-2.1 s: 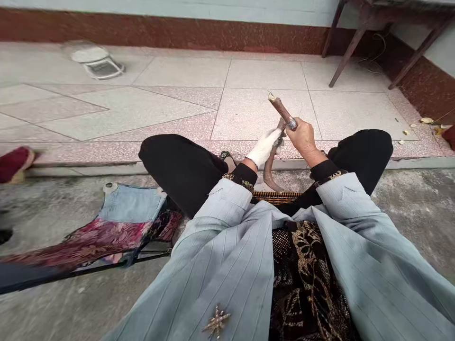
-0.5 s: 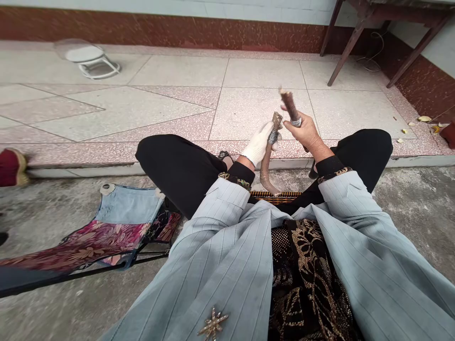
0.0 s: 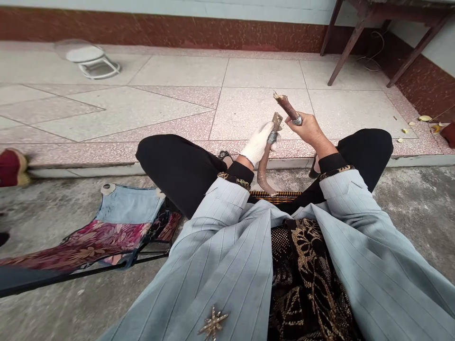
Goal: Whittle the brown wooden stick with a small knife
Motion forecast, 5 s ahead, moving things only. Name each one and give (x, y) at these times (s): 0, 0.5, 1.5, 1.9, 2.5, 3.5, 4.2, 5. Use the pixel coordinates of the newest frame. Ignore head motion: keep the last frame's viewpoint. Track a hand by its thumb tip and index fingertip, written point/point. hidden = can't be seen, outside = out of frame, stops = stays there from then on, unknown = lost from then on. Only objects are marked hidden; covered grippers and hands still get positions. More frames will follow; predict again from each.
curved brown stick wrapped with wire: (266, 155) (268, 155) (274, 153) (272, 152) (268, 151) (262, 164) (262, 162) (268, 156)
left hand: (273, 119)/(281, 129) (275, 119)/(283, 125) (278, 123)/(278, 120) (280, 127)/(275, 125) (277, 125)/(275, 121) (284, 134)/(282, 132) (283, 139)/(282, 134) (281, 130)/(280, 126)

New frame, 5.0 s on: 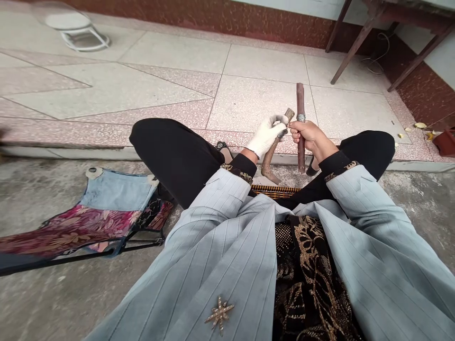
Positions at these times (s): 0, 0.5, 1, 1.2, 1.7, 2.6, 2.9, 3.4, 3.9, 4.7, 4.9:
straight brown stick wrapped with wire: (301, 123) (306, 118) (304, 115) (304, 115) (304, 113) (299, 112) (302, 111) (310, 105) (304, 112) (305, 108) (308, 108)
left hand: (286, 125)/(285, 121) (287, 122)/(287, 115) (282, 113)/(285, 113) (283, 115)/(286, 114) (281, 117)/(286, 118) (281, 113)/(289, 119) (283, 109)/(291, 113) (278, 107)/(289, 111) (282, 110)/(286, 106) (278, 108)/(290, 115) (277, 108)/(289, 116)
right hand: (287, 126)/(292, 125) (291, 118)/(297, 120) (292, 119)/(294, 119) (292, 119)/(294, 119) (290, 117)/(292, 117) (288, 114)/(289, 113) (291, 111)/(294, 110) (293, 105)/(295, 107) (288, 110)/(294, 114) (290, 111)/(292, 111) (290, 110)/(291, 111)

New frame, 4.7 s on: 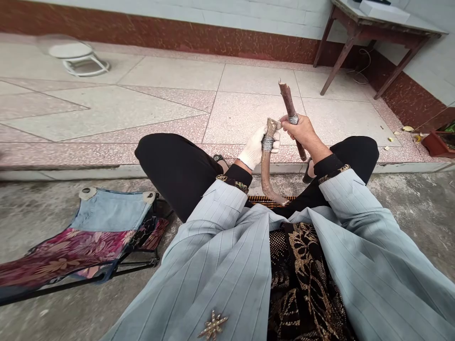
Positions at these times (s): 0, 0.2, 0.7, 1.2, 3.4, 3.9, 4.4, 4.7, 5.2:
straight brown stick wrapped with wire: (294, 120) (296, 120) (291, 121) (288, 120) (285, 125) (285, 134) (286, 127) (292, 129) (292, 127)
curved brown stick wrapped with wire: (266, 162) (266, 162) (267, 163) (266, 166) (251, 163) (249, 163) (253, 166) (255, 167) (256, 166)
left hand: (268, 121)/(280, 127) (268, 121)/(280, 128) (272, 122)/(279, 118) (272, 125)/(273, 117) (278, 129)/(280, 128) (278, 135)/(279, 134) unknown
right hand: (280, 124)/(282, 123) (280, 123)/(281, 124) (279, 122)/(283, 123) (278, 125)/(280, 126) (274, 129)/(276, 129) (278, 134)/(276, 136) (276, 134)/(281, 134) (279, 132)/(284, 130) (277, 129)/(283, 129)

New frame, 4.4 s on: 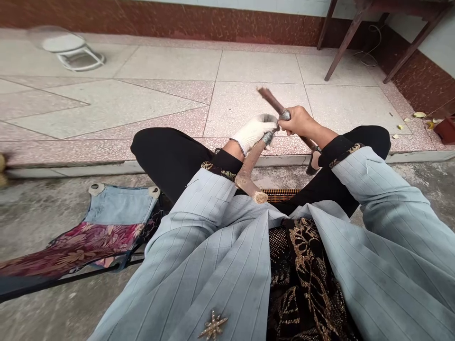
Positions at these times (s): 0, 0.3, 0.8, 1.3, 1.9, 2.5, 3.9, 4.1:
straight brown stick wrapped with wire: (287, 117) (293, 119) (293, 116) (291, 116) (291, 115) (297, 106) (295, 110) (293, 112)
curved brown stick wrapped with wire: (252, 159) (254, 161) (256, 160) (261, 158) (259, 157) (257, 157) (262, 154) (262, 154)
right hand: (276, 125)/(281, 124) (279, 122)/(285, 120) (277, 119)/(283, 119) (277, 123)/(281, 118) (277, 123)/(281, 119) (281, 110)/(286, 109) (280, 116)/(285, 114) (277, 119)/(284, 117)

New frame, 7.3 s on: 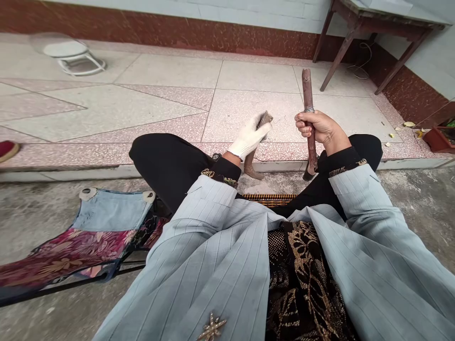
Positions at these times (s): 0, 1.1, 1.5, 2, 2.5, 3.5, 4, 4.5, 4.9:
straight brown stick wrapped with wire: (310, 117) (297, 116) (282, 110) (269, 90) (271, 76) (271, 76) (272, 76) stops
curved brown stick wrapped with wire: (252, 152) (262, 156) (254, 154) (242, 130) stops
left hand: (271, 126)/(271, 118) (264, 135)/(264, 130) (264, 144)/(267, 134) (254, 108)/(261, 103) (255, 81)/(258, 88) (254, 72)/(254, 81) (252, 72)/(257, 79) (253, 71)/(256, 81) (258, 78)/(257, 75)
right hand: (295, 118)/(301, 119) (285, 121)/(287, 121) (272, 119)/(276, 119) (260, 102)/(264, 101) (261, 85)/(262, 82) stops

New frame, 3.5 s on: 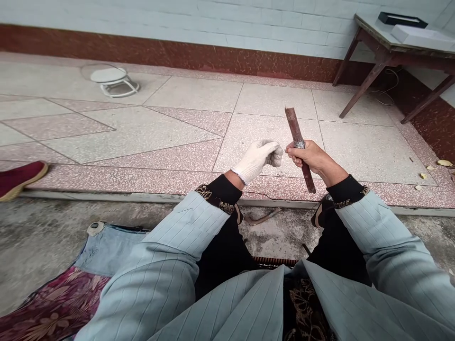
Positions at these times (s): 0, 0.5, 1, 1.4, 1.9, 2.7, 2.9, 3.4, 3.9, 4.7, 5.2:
left hand: (281, 145)/(280, 153) (279, 143)/(283, 150) (279, 141)/(282, 150) (285, 149)/(284, 143) (280, 142)/(281, 145) (282, 145)/(284, 152) (280, 145)/(284, 151) (282, 150)/(286, 140) (282, 147)/(284, 145) (288, 154)/(285, 157) (288, 158)/(288, 162)

